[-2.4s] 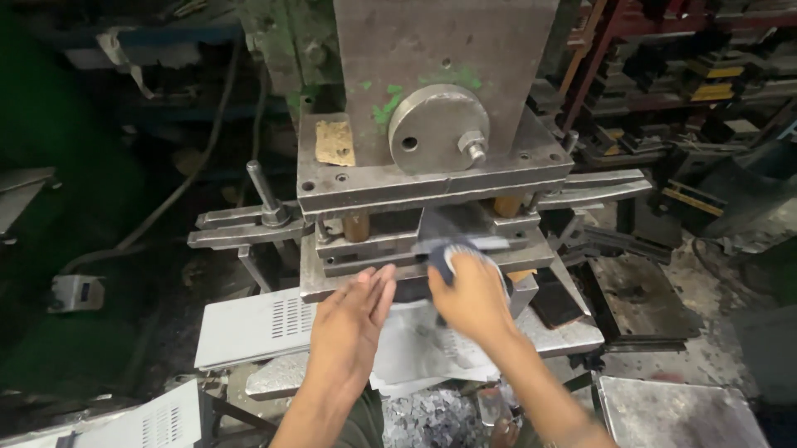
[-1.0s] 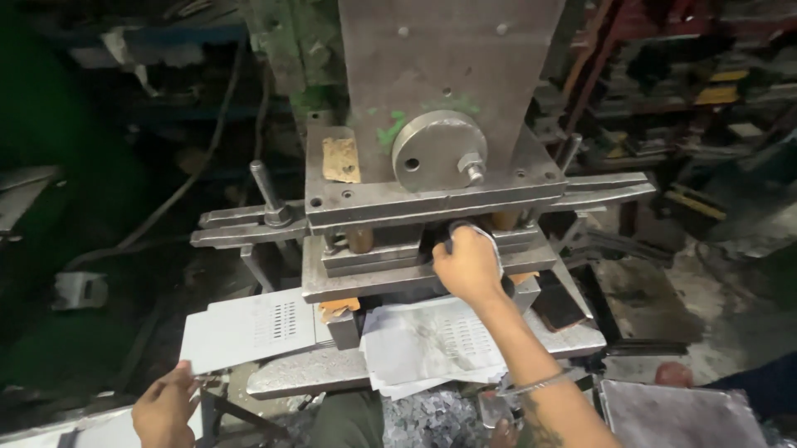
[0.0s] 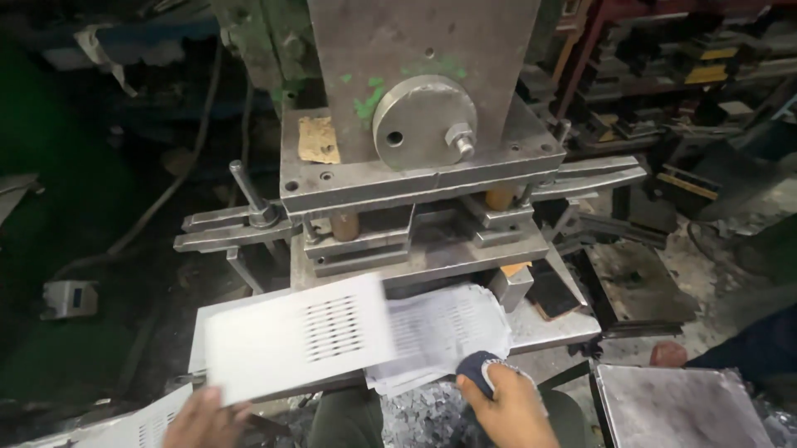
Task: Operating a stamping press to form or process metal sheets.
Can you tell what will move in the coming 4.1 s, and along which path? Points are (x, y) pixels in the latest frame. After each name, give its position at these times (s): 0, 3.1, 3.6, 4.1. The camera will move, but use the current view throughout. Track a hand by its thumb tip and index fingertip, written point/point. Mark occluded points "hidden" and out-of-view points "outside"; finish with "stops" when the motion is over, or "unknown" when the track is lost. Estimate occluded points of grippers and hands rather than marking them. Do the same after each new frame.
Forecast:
dark blue cloth with white hem: (481, 371) (439, 229) (438, 228) (434, 246)
slotted metal sheet: (299, 336) (436, 213) (435, 213) hidden
right hand: (464, 379)/(491, 390) (427, 234)/(437, 236) (429, 234)/(439, 236) (447, 224)/(448, 224)

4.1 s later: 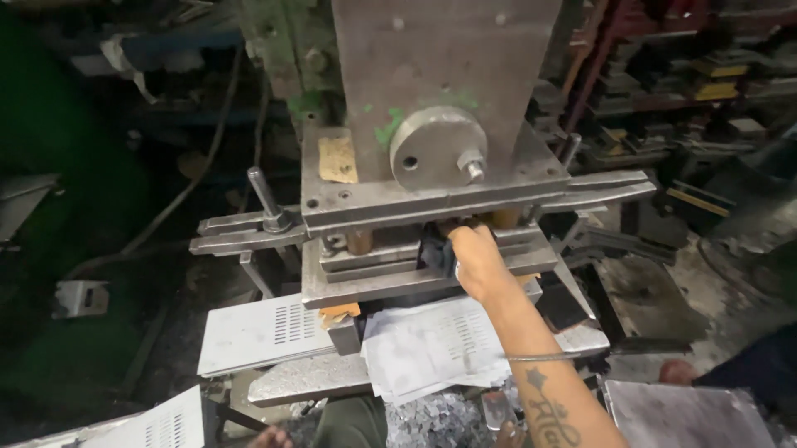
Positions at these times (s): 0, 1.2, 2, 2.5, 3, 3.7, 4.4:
dark blue cloth with white hem: (437, 250) (623, 362) (622, 359) (530, 412) (505, 351) (458, 236) (441, 241)
slotted metal sheet: (263, 332) (263, 332) (260, 331) (239, 348) (397, 305) (442, 223) (440, 223)
slotted metal sheet: hidden hidden hidden (233, 331) (233, 331) (233, 331) (253, 335)
left hand: (263, 418)/(274, 415) (211, 349)/(199, 357) (190, 359)/(194, 366) (173, 406)/(183, 411) (308, 348)/(317, 343) (263, 335)/(272, 325) (199, 359)/(198, 363)
right hand: (450, 229)/(452, 229) (568, 315)/(587, 321) (555, 315)/(575, 349) (528, 378)/(536, 389) unknown

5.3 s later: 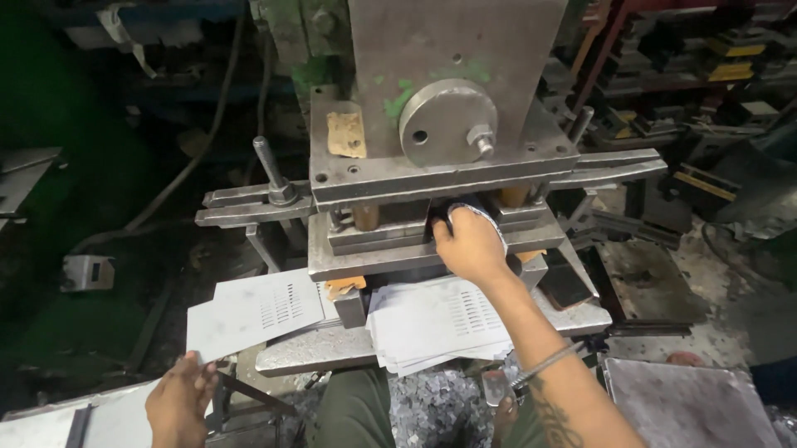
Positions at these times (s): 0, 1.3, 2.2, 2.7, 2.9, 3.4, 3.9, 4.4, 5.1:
dark blue cloth with white hem: (456, 214) (477, 284) (482, 297) (458, 258) (457, 211) (453, 217) (449, 219) (442, 240) (481, 353)
slotted metal sheet: (453, 202) (431, 323) (431, 323) (431, 323) (431, 323) (431, 323) (431, 323) (431, 323) hidden
slotted metal sheet: (254, 315) (461, 245) (475, 250) (465, 203) (463, 192) (461, 194) (458, 195) (454, 248) (449, 310)
slotted metal sheet: (234, 287) (234, 287) (234, 287) (234, 287) (234, 287) (234, 287) (265, 302) (261, 301) (167, 345)
left hand: (189, 360)/(196, 362) (375, 258)/(389, 260) (282, 361)/(295, 361) (279, 371)/(291, 368) (278, 368)/(289, 367) (206, 335)/(199, 336) (202, 334)/(208, 339) (190, 331)/(200, 341) (89, 387)/(101, 388)
right hand: (439, 222)/(452, 229) (443, 299)/(470, 318) (505, 275)/(487, 275) (457, 234)/(458, 241) (439, 220)/(458, 228) (441, 218)/(457, 230) (438, 219)/(455, 232) (445, 215)/(444, 219) (473, 367)/(474, 351)

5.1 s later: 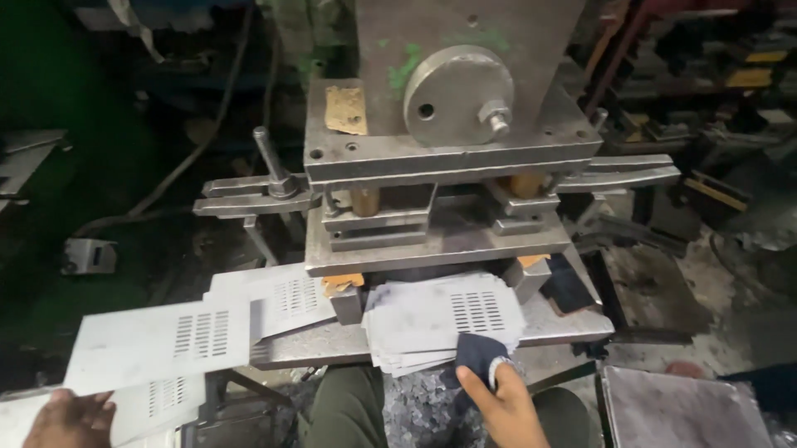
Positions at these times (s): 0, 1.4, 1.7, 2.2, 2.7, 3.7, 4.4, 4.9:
dark blue cloth with white hem: (479, 358) (467, 223) (463, 229) (451, 240) (448, 245) (479, 367) (466, 215) (460, 217)
slotted metal sheet: (448, 314) (439, 327) (439, 327) (439, 327) (439, 327) hidden hidden hidden
slotted metal sheet: (162, 342) (465, 198) (464, 201) (465, 200) (463, 200) (444, 319) (437, 328) (437, 328)
slotted metal sheet: (276, 296) (268, 312) (270, 315) (272, 314) (269, 313) (236, 334) (463, 195) (463, 195)
left hand: (85, 379)/(98, 380) (201, 351)/(187, 357) (209, 355)/(209, 360) (212, 358)/(211, 360) (208, 359)/(212, 360) (148, 371)/(160, 372) (351, 274)/(370, 270) (199, 324)/(192, 322)
right hand: (471, 372)/(473, 356) (454, 219)/(470, 232) (455, 218)/(471, 233) (455, 213)/(462, 226) (449, 221)/(451, 232) (481, 363)/(474, 354) (443, 223)/(456, 234) (454, 223)/(461, 231)

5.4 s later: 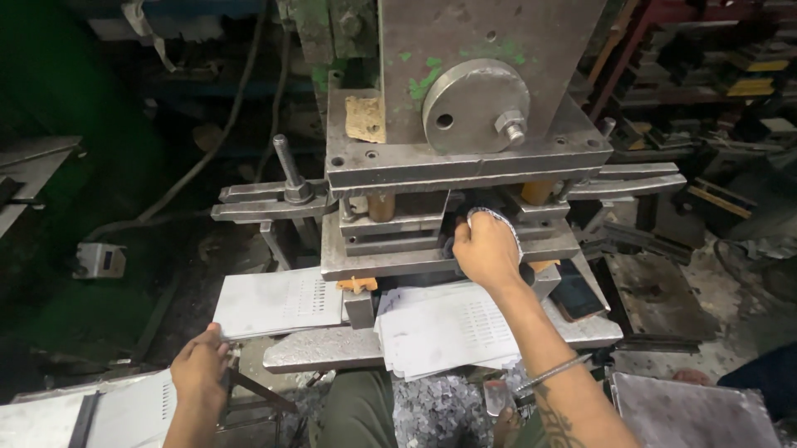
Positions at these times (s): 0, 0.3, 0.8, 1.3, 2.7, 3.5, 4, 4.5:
dark blue cloth with white hem: (471, 221) (464, 229) (467, 258) (508, 369) (469, 225) (465, 236) (498, 364) (479, 300)
slotted metal sheet: (473, 199) (470, 207) (463, 221) (450, 328) (450, 328) (450, 328) hidden hidden
slotted metal sheet: (278, 302) (279, 302) (267, 306) (276, 309) (476, 200) (468, 273) (463, 317) (441, 326)
slotted metal sheet: hidden hidden hidden hidden (279, 304) (284, 302) (218, 310) (463, 244)
left hand: (214, 330)/(218, 329) (216, 326)/(219, 330) (193, 335)/(199, 335) (174, 341)/(195, 345) (249, 340)/(260, 335) (218, 320)/(219, 330) (129, 345)/(149, 350) (376, 263)/(392, 265)
right hand: (464, 226)/(472, 235) (466, 226)/(475, 236) (474, 247)/(466, 255) (484, 372)/(501, 382) (458, 233)/(471, 231) (470, 216)/(469, 219) (484, 371)/(487, 359) (455, 316)/(479, 336)

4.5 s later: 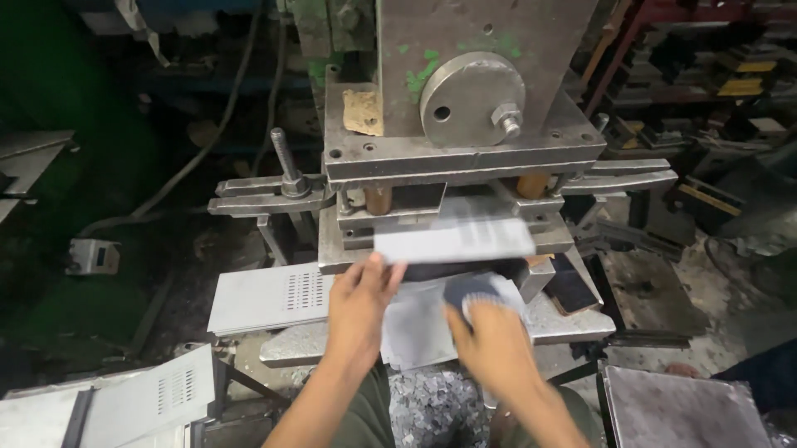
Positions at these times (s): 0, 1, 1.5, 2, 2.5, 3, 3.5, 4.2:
dark blue cloth with white hem: (471, 296) (468, 216) (458, 227) (476, 278) (502, 343) (477, 281) (466, 314) (464, 216)
slotted metal sheet: (453, 240) (466, 196) (458, 209) (444, 230) (447, 319) stops
slotted metal sheet: (271, 297) (271, 297) (277, 290) (252, 295) hidden (453, 231) (444, 253) (472, 194)
left hand: (368, 261)/(384, 262) (213, 324)/(207, 324) (201, 324)/(211, 332) (172, 332)/(175, 340) (209, 319)/(229, 319) (347, 252)/(361, 259) (346, 273)/(359, 276) (347, 281)/(365, 273)
right hand: (447, 313)/(471, 332) (456, 225)/(466, 231) (452, 221)/(463, 227) (470, 270)/(462, 272) (478, 355)/(503, 371) (445, 286)/(466, 315) (446, 312)/(470, 345) (454, 218)/(465, 230)

